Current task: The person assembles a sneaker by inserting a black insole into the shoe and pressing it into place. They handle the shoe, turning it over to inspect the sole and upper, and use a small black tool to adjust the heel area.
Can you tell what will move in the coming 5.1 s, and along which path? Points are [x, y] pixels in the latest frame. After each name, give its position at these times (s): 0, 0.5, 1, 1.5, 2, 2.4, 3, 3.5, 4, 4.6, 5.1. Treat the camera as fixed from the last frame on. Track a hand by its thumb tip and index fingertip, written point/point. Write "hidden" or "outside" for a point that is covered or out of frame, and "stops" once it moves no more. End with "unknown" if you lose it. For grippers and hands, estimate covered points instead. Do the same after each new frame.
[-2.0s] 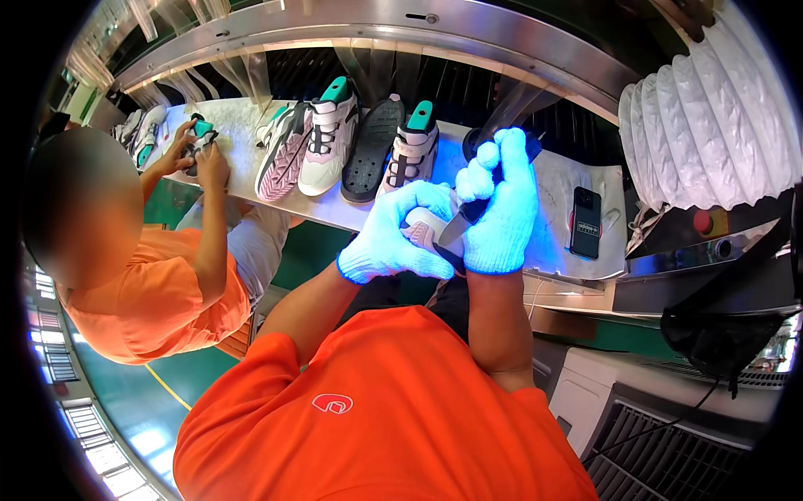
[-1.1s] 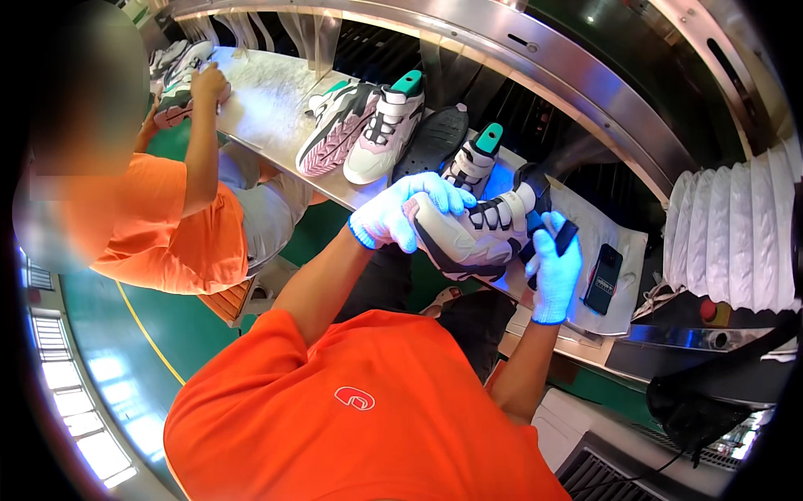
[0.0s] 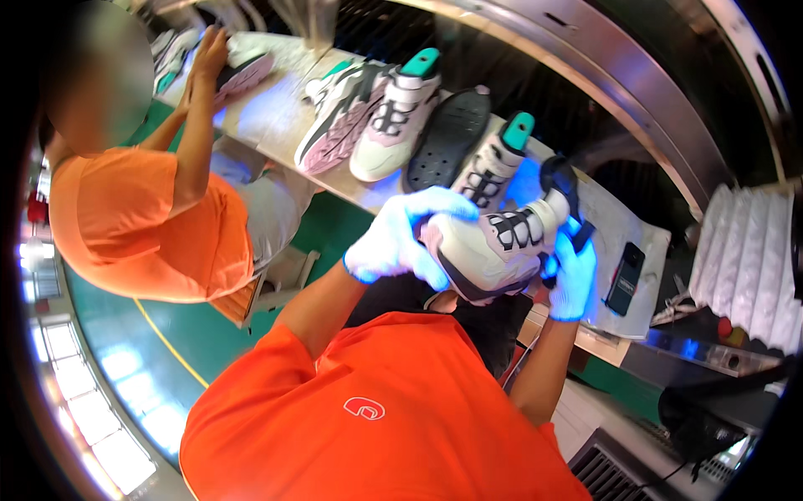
white and pink sneaker with blue last: [496, 245] [540, 271] [538, 283] [537, 288] [540, 291] [537, 293] [541, 293] [542, 294] [542, 297] [537, 298] [524, 302]
black-handled knife: [575, 245] [612, 294] [613, 314] [610, 315] [607, 309] [613, 317] [611, 318] [607, 342] [611, 330] [614, 338] [597, 331]
left hand: [445, 291]/[469, 216] [502, 340]/[518, 282] [499, 355]/[517, 293] [503, 354]/[520, 304] [505, 355]/[520, 308] [507, 351]/[521, 312] [510, 356]/[523, 314] [514, 350]/[524, 315] [514, 358]/[521, 322] [507, 369]/[519, 330] [483, 377]/[501, 338]
right hand: [559, 233]/[561, 218] [667, 277]/[651, 268] [666, 301]/[643, 290] [660, 302]/[635, 291] [658, 292]/[638, 285] [655, 304]/[638, 306] [658, 305]/[639, 302] [656, 333]/[638, 324] [657, 319]/[632, 314] [650, 328]/[618, 340] [638, 321]/[613, 323]

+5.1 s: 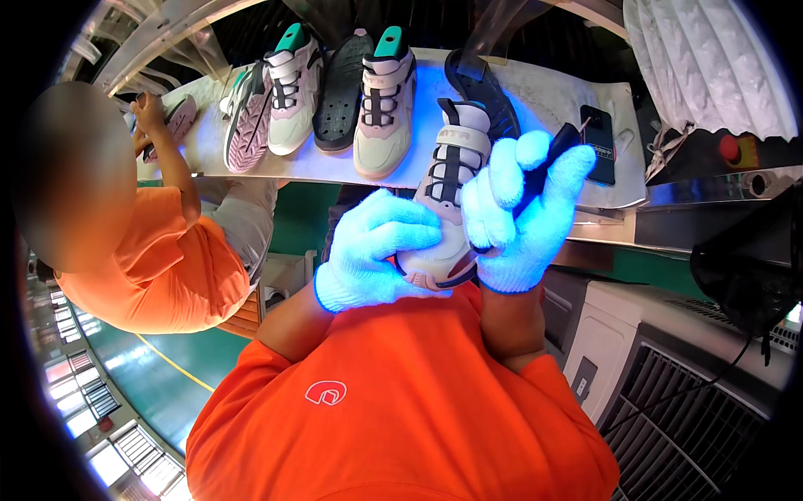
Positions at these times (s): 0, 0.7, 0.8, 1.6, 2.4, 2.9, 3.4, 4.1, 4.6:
white and pink sneaker with blue last: [449, 190] [417, 191] [414, 187] [413, 141] [414, 142] [417, 143] [368, 208] [343, 226] [359, 237]
black-handled knife: [532, 182] [530, 198] [530, 196] [505, 182] [501, 195] [505, 180] [460, 220] [418, 202] [435, 222]
left hand: [444, 290]/[436, 237] [369, 268]/[372, 225] [365, 267]/[367, 221] [297, 132]/[329, 96] [316, 131]/[334, 98] [368, 180]/[320, 113] [324, 227]/[326, 188] [285, 224]/[315, 205] [307, 235]/[335, 218]
right hand: [591, 156]/[536, 159] [535, 165]/[523, 162] [534, 161]/[523, 156] [474, 175]/[498, 155] [469, 185]/[497, 169] [487, 166]/[503, 148] [433, 216]/[447, 202] [394, 203]/[398, 205] [413, 230]/[412, 216]

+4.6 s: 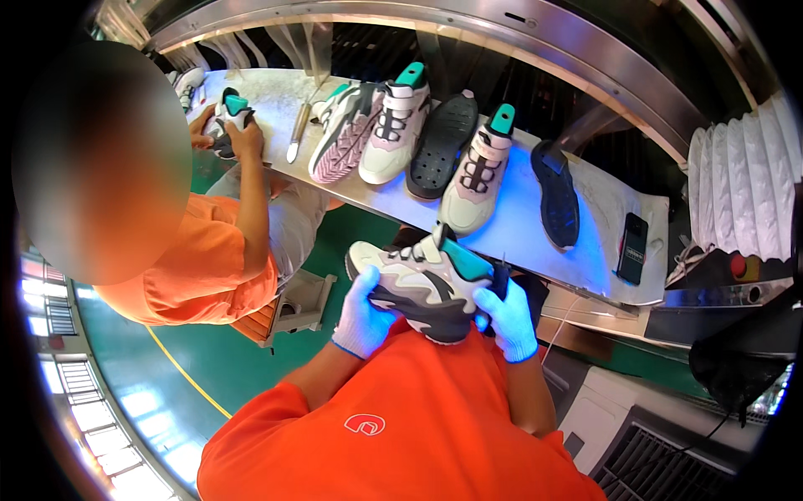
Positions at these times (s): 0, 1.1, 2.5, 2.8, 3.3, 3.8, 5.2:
white and pink sneaker with blue last: [420, 283] [472, 296] [405, 273] [408, 279] [399, 278] [408, 283] [378, 270]
black-handled knife: [497, 288] [535, 340] [593, 231] [593, 239] stops
white and pink sneaker with green last: [478, 173] [478, 173] [478, 173] [478, 173] [487, 142] [488, 121] [488, 121]
black perforated shoe sole: [555, 193] [555, 193] [555, 193] [555, 193] [555, 193] [556, 191] [550, 176]
left hand: [371, 267]/[398, 259] [401, 246]/[436, 224] [352, 269]/[374, 240] [360, 274]/[380, 242] [349, 276]/[369, 247] [361, 272]/[379, 251] [334, 273]/[344, 235]
right hand: [474, 290]/[472, 277] [497, 365]/[513, 314] [588, 230]/[604, 220] [491, 214]/[535, 193] [468, 138]/[520, 126] [548, 207]/[583, 190] [545, 184]/[578, 163]

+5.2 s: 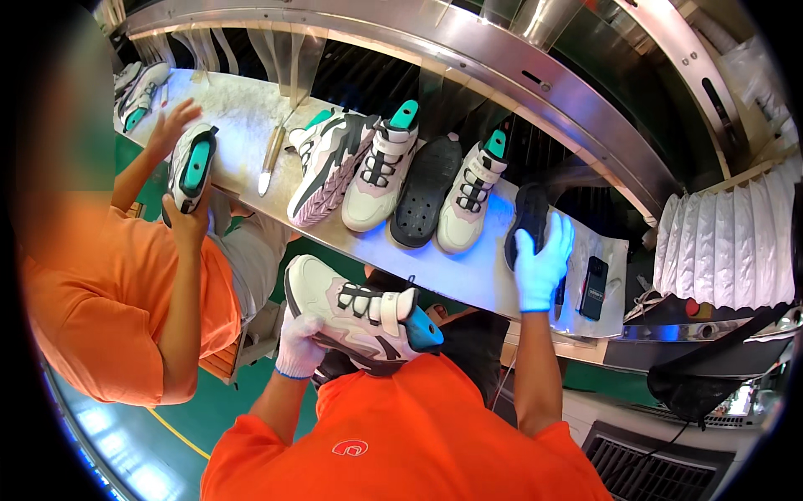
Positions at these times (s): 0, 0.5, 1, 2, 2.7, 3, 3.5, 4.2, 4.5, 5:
white and pink sneaker with blue last: [359, 317] [353, 331] [410, 303] [427, 180] [438, 183] stops
black perforated shoe sole: [424, 192] [441, 200] [499, 248] [506, 260] [406, 288] [393, 293] [348, 303] [265, 241] [270, 242] [496, 271]
black perforated shoe sole: [527, 225] [532, 232] [532, 232] [532, 232] [532, 232] [532, 232] [483, 195] [212, 106] [267, 117] [267, 117]
left hand: [316, 323]/[320, 277] [309, 345]/[315, 294] [369, 292]/[374, 246] [408, 162]/[395, 132] [415, 317]/[420, 288] [405, 323]/[407, 295] [368, 334]/[365, 303] [280, 273]/[288, 240] [286, 265]/[286, 236] [412, 302]/[405, 272]
right hand: [521, 233]/[555, 215] [445, 256]/[446, 229] [504, 338]/[509, 337] [500, 350]/[510, 337] [444, 359]/[454, 333] [499, 285]/[523, 256] [504, 267]/[510, 241] [217, 130]/[189, 98] [278, 216]/[285, 149] [495, 306]/[496, 283]

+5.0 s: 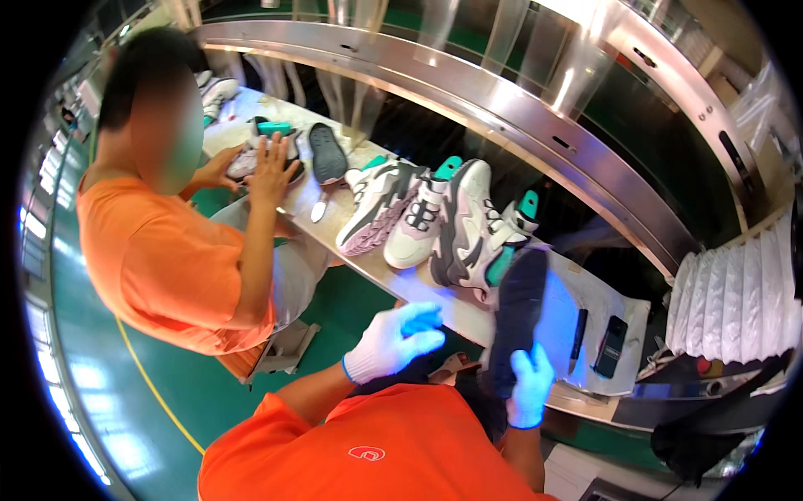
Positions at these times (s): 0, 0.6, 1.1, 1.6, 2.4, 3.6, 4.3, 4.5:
white and pink sneaker with green last: [518, 220] [518, 220] [518, 220] [518, 220] [518, 220] [518, 220] [513, 240] [514, 237]
black perforated shoe sole: [517, 321] [539, 311] [536, 303] [556, 323] [544, 313] [548, 343] [552, 325] [552, 325]
small clear syringe: hidden hidden hidden [227, 116] [266, 135] [287, 164] stops
left hand: [436, 337]/[434, 310] [285, 96]/[266, 98] [246, 100]/[233, 104] [222, 125]/[223, 115] [264, 148]/[260, 147] [448, 340]/[444, 299] [457, 291]/[466, 248] [460, 285]/[466, 237]
right hand: [512, 353]/[516, 332] [534, 331]/[536, 315] [543, 341]/[543, 328] [557, 356]/[561, 348] [562, 345]/[561, 335] [524, 364]/[537, 345] [508, 234]/[531, 221] [514, 244]/[534, 224]

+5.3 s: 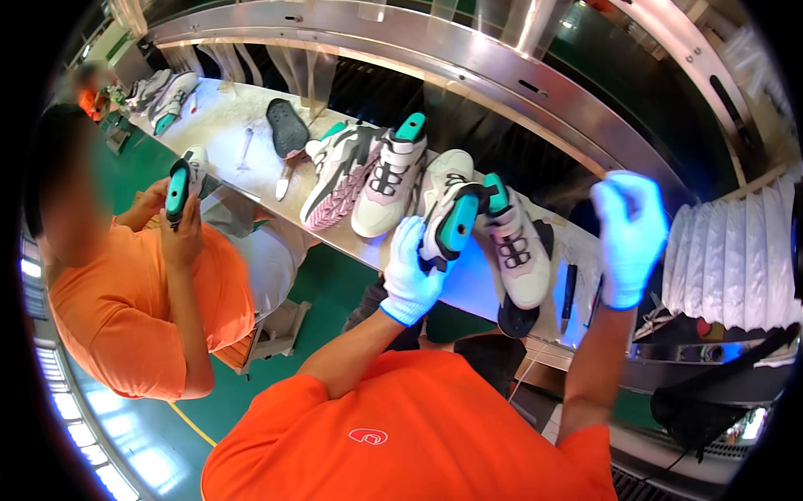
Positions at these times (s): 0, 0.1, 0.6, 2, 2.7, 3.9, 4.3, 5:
white and pink sneaker with blue last: [448, 207] [442, 211] [435, 209] stops
white and pink sneaker with green last: [514, 244] [514, 244] [503, 241] [480, 312] [499, 335] [475, 309] [444, 296] [416, 205]
white and pink sneaker with green last: [389, 179] [389, 179] [389, 179] [391, 157] [350, 222] [295, 180] [238, 78] [193, 107]
left hand: [445, 258]/[417, 222] [442, 258]/[410, 222] [432, 265]/[404, 224] [415, 171]/[384, 143] [355, 218]/[345, 226] [304, 175]/[298, 173] [246, 78]/[227, 72] [212, 117]/[188, 114]
right hand: [595, 196]/[610, 181] [540, 236]/[576, 200] [487, 249]/[520, 197] [460, 325]/[475, 304] [469, 354]/[492, 337] [532, 278]/[500, 282] [486, 266]/[460, 259] [465, 187]/[444, 190]

